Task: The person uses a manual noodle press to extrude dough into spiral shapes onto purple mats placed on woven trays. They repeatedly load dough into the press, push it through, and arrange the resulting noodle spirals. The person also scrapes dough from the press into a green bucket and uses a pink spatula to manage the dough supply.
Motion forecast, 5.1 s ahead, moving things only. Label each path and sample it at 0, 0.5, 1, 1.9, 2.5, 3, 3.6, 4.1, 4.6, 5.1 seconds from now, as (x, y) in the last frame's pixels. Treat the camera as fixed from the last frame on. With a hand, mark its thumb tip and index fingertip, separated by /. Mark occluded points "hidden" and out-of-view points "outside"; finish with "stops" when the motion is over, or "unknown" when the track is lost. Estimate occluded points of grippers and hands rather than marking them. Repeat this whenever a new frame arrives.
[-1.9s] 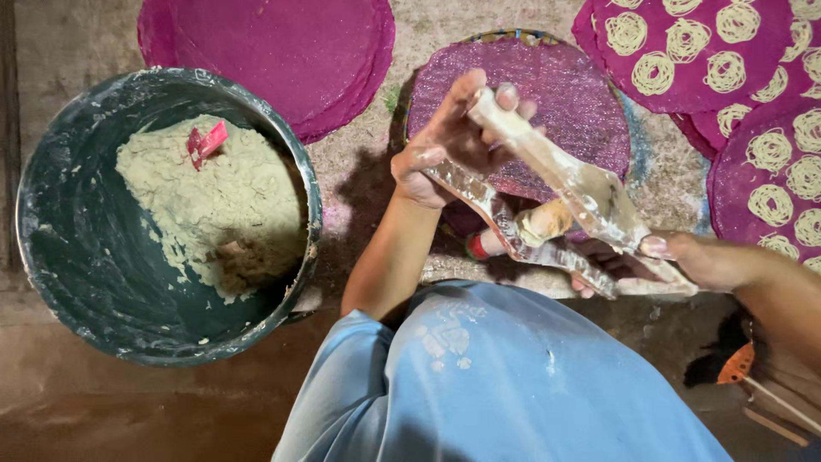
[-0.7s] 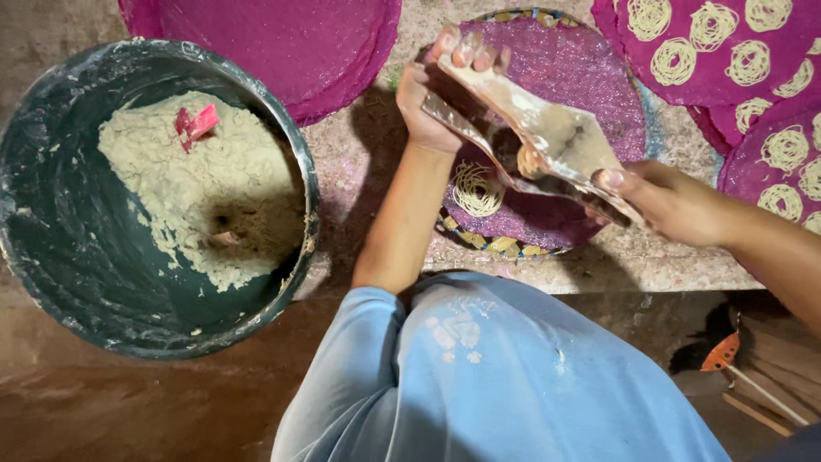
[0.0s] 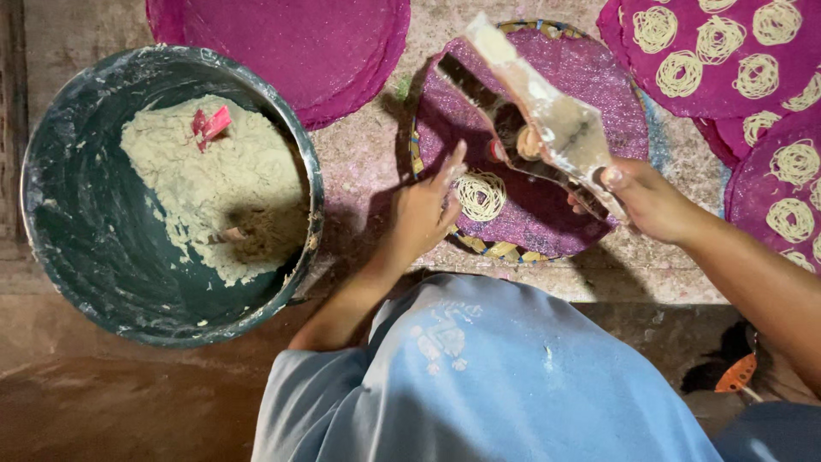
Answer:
wooden hand noodle press: (541, 131) (560, 124) (499, 102) (494, 73) (507, 67) (517, 48) (498, 14) (509, 1) outside (607, 24)
left hand: (455, 188)/(456, 143) (451, 178)/(467, 144) (363, 32)/(395, 16) outside (432, 131)/(422, 90) outside outside outside (450, 39)/(453, 13) (447, 131)/(454, 125)
right hand: (609, 172)/(575, 191) (636, 175)/(582, 194) (575, 123)/(566, 162) (560, 92)/(558, 108) (573, 92)/(552, 111) (583, 65)/(568, 116) (559, 38)/(559, 77) (581, 23)/(572, 29) (579, 12)/(565, 45) (654, 89)/(590, 98)

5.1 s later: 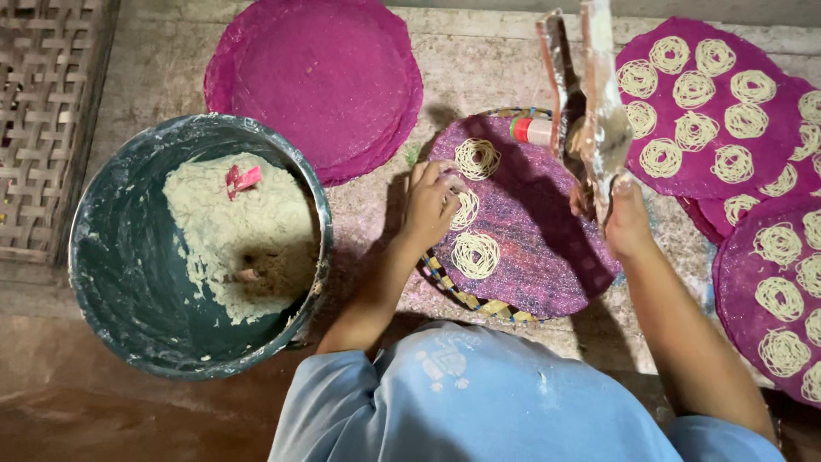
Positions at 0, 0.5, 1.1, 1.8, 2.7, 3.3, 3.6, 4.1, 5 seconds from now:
wooden hand noodle press: (588, 118) (639, 146) (547, 202) (534, 168) (548, 153) (421, 291) (371, 407) (195, 286) (55, 273)
thin dough-covered scraper stick: (246, 273) (246, 273) (246, 273) (246, 273) (246, 273) (246, 273) (246, 273) (309, 201) (319, 205)
left hand: (450, 195)/(457, 191) (446, 191)/(450, 176) (463, 117)/(498, 103) (448, 91)/(469, 115) (498, 156)/(492, 145) (451, 296)/(462, 259) (341, 405)/(372, 375) (181, 326)/(207, 298) (98, 301)/(84, 277)
right hand: (629, 174)/(577, 176) (661, 207)/(610, 197) (604, 218)/(581, 253) (580, 195)/(585, 215) (590, 185)/(592, 179) (540, 353)/(537, 254) (450, 428)/(449, 383) (254, 176)/(231, 196) (272, 222)/(277, 230)

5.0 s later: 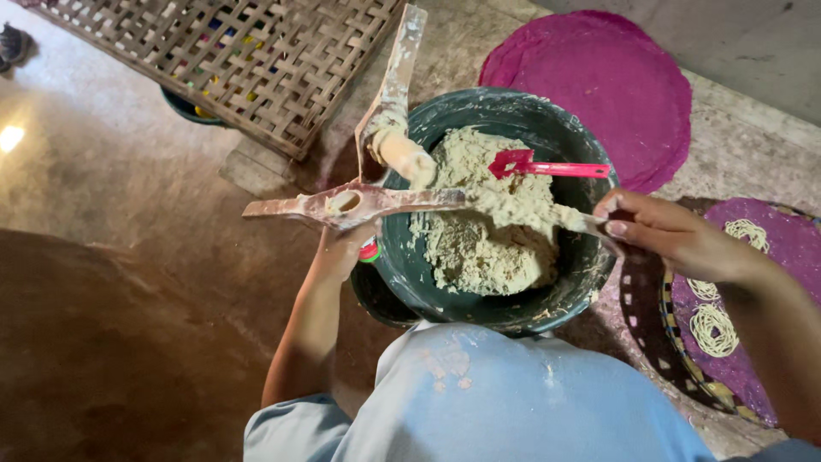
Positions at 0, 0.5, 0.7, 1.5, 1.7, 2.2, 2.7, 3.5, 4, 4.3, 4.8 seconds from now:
wooden hand noodle press: (362, 180) (465, 207) (434, 185) (427, 161) (411, 152) (419, 155) (464, 204) (440, 160) (369, 199) (381, 210) (387, 210)
thin dough-covered scraper stick: (564, 218) (498, 227) (494, 212) (477, 211) (544, 158) (505, 164) (571, 174) (511, 127) (494, 195) (481, 189) (472, 225)
left hand: (381, 220)/(377, 193) (463, 226)/(480, 184) (443, 211)/(437, 156) (438, 175)/(422, 134) (424, 194)/(417, 163) (418, 210)/(421, 176) (472, 232)/(469, 173) (461, 208)/(438, 148) (404, 230)/(387, 203) (414, 225)/(378, 191) (419, 222)/(393, 195)
right hand: (611, 225)/(597, 233) (528, 250)/(503, 233) (592, 250)/(549, 225) (525, 256)/(513, 227) (604, 221)/(584, 193) (552, 205)/(530, 173) (611, 210)/(588, 191) (579, 160)/(561, 142) (538, 217)/(512, 197) (497, 203)/(488, 195) (497, 249)/(488, 234)

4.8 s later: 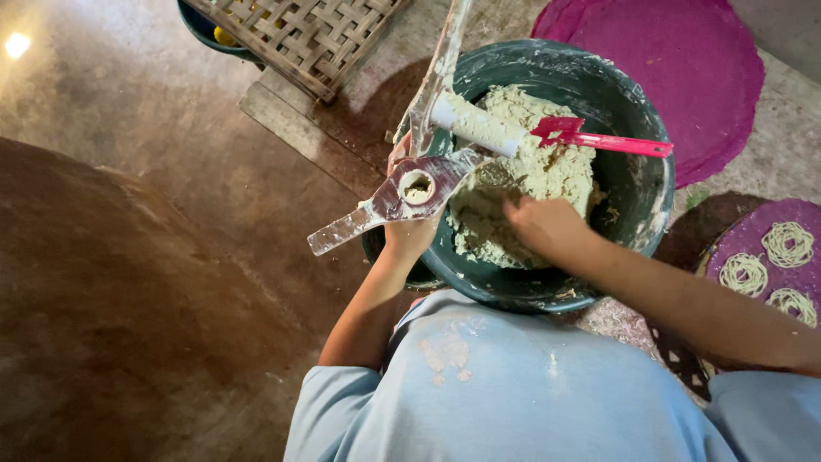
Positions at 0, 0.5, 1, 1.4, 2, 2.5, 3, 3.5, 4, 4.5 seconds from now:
wooden hand noodle press: (418, 167) (407, 147) (405, 142) (485, 173) (492, 130) (493, 105) (517, 184) (512, 172) (474, 102) (727, 243)
thin dough-covered scraper stick: (494, 195) (480, 191) (480, 223) (574, 194) (538, 125) (543, 174) (540, 199) (545, 205) (514, 177) (547, 189)
left hand: (450, 184)/(428, 151) (435, 167)/(410, 129) (430, 158)/(407, 121) (494, 183)/(490, 137) (498, 158)/(495, 99) (500, 132)/(487, 64) (521, 215)/(532, 171) (501, 199)/(511, 154) (470, 132)/(442, 63) (617, 268)/(633, 250)
right hand: (522, 223)/(515, 206) (517, 207)/(504, 191) (523, 230)/(514, 220) (613, 205)/(593, 192) (591, 203)/(581, 157) (572, 210)/(574, 171) (589, 230)/(570, 215) (589, 226)/(584, 219) (542, 212)/(539, 183) outside

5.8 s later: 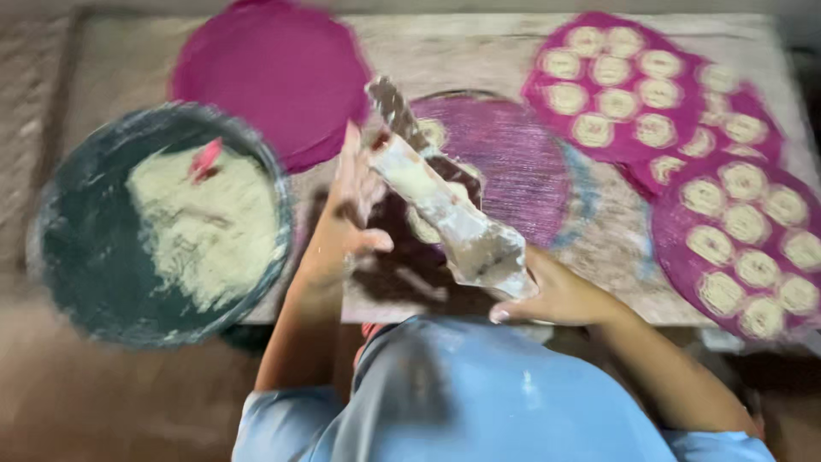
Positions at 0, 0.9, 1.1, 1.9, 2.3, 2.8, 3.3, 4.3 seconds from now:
wooden hand noodle press: (452, 212) (167, 283) (259, 263) (547, 223) (519, 218) (515, 210) (531, 202) (549, 183)
left hand: (381, 229)/(342, 126) outside (151, 210)/(150, 179) (441, 156)/(468, 117) (425, 146)/(443, 133) (423, 133)/(443, 129) (454, 146)/(481, 157) (474, 101)/(491, 101)
right hand: (491, 321)/(476, 238) (283, 323)/(235, 221) (322, 319)/(305, 234) (620, 256)/(593, 276) (585, 256)/(584, 277) (572, 246)/(560, 280) (580, 236)/(565, 240) (605, 223)/(604, 241)

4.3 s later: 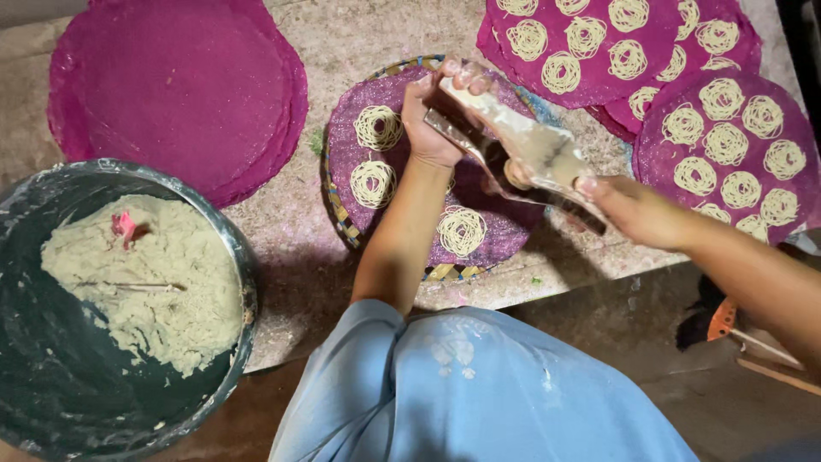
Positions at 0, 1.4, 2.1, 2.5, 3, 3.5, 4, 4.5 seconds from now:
wooden hand noodle press: (526, 157) (553, 126) (526, 97) (523, 78) (533, 67) (553, 58) (477, 71) (469, 65)
left hand: (427, 83)/(447, 80) (472, 183)/(468, 141) (438, 23)/(457, 20) (435, 7)/(453, 9) (453, 3)/(490, 1) (481, 111)/(473, 64) outside/(389, 15) outside/(386, 11)
right hand: (591, 186)/(589, 198) (614, 159)/(589, 174) (580, 121)/(575, 143) (579, 105)/(575, 133) (590, 92)/(582, 108) (601, 83)/(586, 112) (533, 85)/(534, 99) (523, 77)/(532, 101)

